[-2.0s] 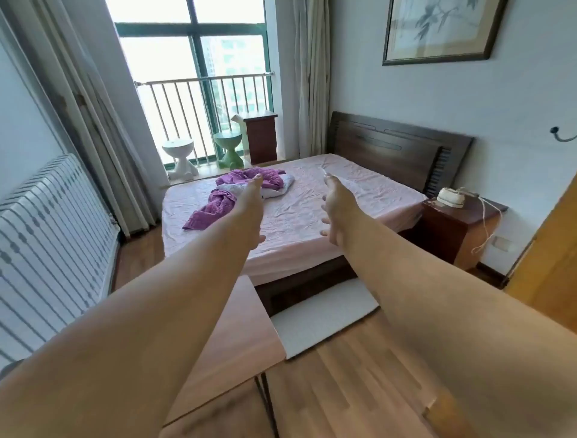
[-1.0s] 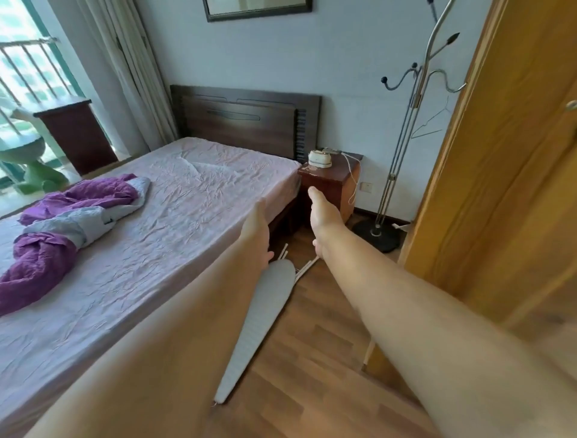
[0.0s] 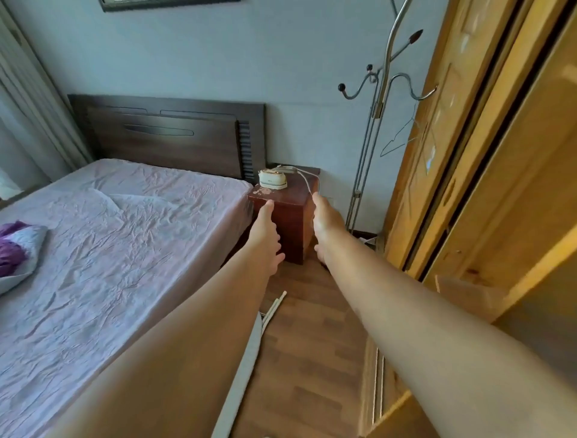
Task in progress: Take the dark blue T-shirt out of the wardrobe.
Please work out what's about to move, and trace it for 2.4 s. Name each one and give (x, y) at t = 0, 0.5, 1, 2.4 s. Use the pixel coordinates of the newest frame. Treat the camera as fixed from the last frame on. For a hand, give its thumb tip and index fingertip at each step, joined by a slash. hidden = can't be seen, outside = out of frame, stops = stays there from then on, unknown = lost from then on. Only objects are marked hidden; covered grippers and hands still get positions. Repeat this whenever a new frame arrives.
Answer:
left hand: (275, 203)/(277, 227) (320, 168)/(319, 194) (384, 131)/(394, 156) outside
right hand: (313, 191)/(317, 201) (353, 160)/(351, 178) (410, 118)/(404, 137) outside

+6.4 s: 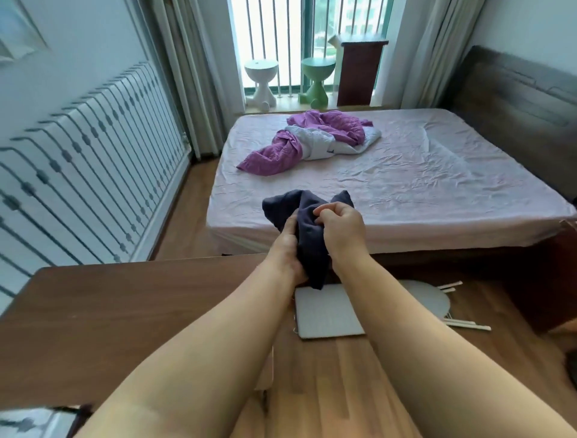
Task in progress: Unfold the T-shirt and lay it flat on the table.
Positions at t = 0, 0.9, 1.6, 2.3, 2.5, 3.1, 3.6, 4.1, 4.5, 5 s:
dark blue T-shirt: (309, 230) (146, 267) (130, 263) (126, 273) (130, 276) (128, 280) (134, 278) (144, 302) (105, 315) (117, 310)
left hand: (307, 212)/(326, 223) (156, 247)/(168, 242) (123, 224)/(149, 238) (103, 249)/(130, 251) (93, 244)/(117, 250) (109, 243)/(129, 244) (119, 238)/(141, 244) (133, 272)/(150, 250) (121, 239)/(126, 239) (92, 234)/(104, 235)
right hand: (319, 214)/(309, 216) (102, 246)/(148, 247) (134, 244)/(128, 249) (141, 263)/(132, 260) (161, 264)/(154, 260) (177, 267)/(192, 272) (150, 256)/(149, 255) (139, 248)/(138, 254) (114, 297)/(155, 280) (174, 296)/(167, 305)

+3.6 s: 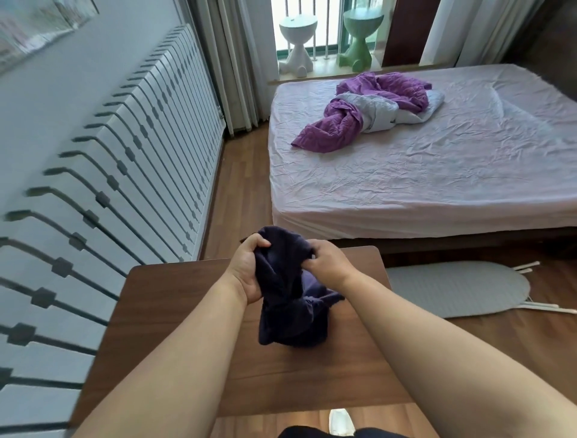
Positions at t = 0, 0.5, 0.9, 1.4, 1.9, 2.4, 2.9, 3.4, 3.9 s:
dark blue T-shirt: (290, 289) (319, 320) (288, 339) (302, 333) (342, 398) (340, 421) outside (342, 404) (330, 361)
left hand: (274, 245)/(287, 248) (298, 285)/(305, 256) (289, 249)/(298, 250) (280, 249)/(289, 249) (280, 289)/(286, 300) (290, 356)/(283, 369) (318, 410)/(304, 416) (289, 400)/(293, 353) (261, 286)/(263, 284)
right hand: (300, 262)/(296, 260) (299, 257)/(300, 264) (291, 317)/(312, 290) (353, 313)/(343, 322) (364, 324)/(373, 328) (413, 377)/(411, 373) (417, 383)/(420, 390) (409, 348)/(397, 344) (393, 293)/(392, 293)

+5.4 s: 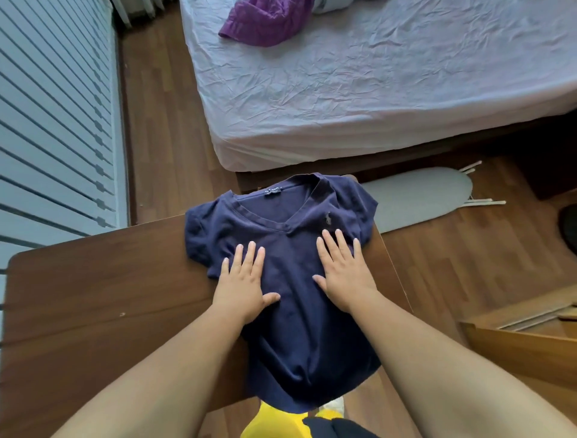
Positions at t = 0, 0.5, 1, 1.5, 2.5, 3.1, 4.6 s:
dark blue T-shirt: (294, 280) (298, 276) (304, 273) (298, 268) (255, 247) stops
left hand: (281, 290)/(260, 245) (311, 315)/(293, 260) (319, 324)/(298, 265) (316, 329)/(298, 279) (311, 394)/(301, 342) (288, 346)/(268, 293) (429, 239)/(411, 244)
right hand: (313, 274)/(322, 237) (318, 306)/(324, 263) (333, 310)/(343, 263) (335, 330)/(341, 277) (367, 385)/(364, 332) (324, 361)/(329, 308) (443, 251)/(437, 242)

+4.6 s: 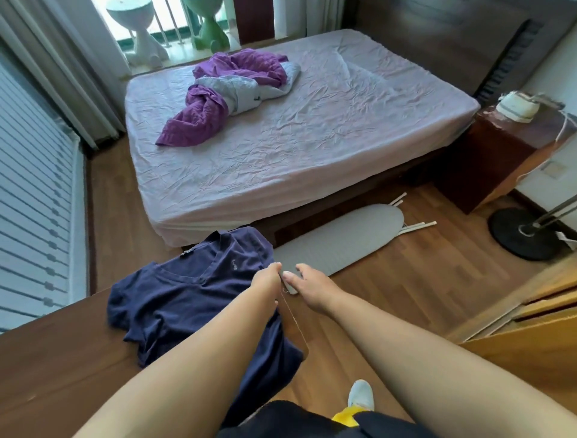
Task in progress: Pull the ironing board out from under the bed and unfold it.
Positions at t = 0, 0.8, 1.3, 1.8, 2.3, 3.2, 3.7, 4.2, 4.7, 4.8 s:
left hand: (281, 265)/(279, 272) (348, 212)/(347, 224) (381, 187)/(380, 199) (358, 178)/(360, 190) (351, 185)/(352, 196) (338, 230)/(340, 235) (334, 247)/(337, 252) (337, 261)/(344, 266) (337, 260)/(336, 267) (337, 259)/(336, 267)
right hand: (285, 271)/(297, 266) (372, 211)/(373, 228) (406, 183)/(404, 197) (391, 175)/(390, 189) (374, 180)/(373, 189) (354, 223)/(353, 230) (352, 234)/(353, 239) (346, 239)/(347, 241) (350, 244)/(350, 250) (354, 248)/(355, 255)

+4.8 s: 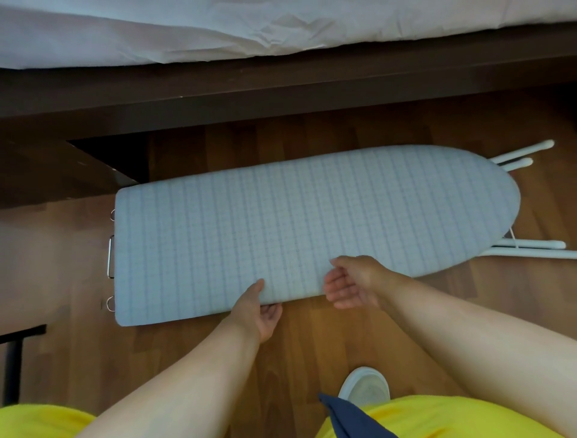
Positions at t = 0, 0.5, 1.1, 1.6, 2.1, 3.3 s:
grey striped ironing board: (312, 230) (312, 229) (311, 225) (314, 220) (324, 221) hidden
left hand: (272, 278)/(269, 290) (268, 278)/(267, 290) (273, 292)/(272, 282) (270, 295)/(270, 280) (250, 322)/(249, 291) unknown
right hand: (333, 264)/(327, 284) (348, 260)/(352, 270) (351, 246)/(357, 256) (351, 250)/(353, 243) (363, 273)/(361, 251) unknown

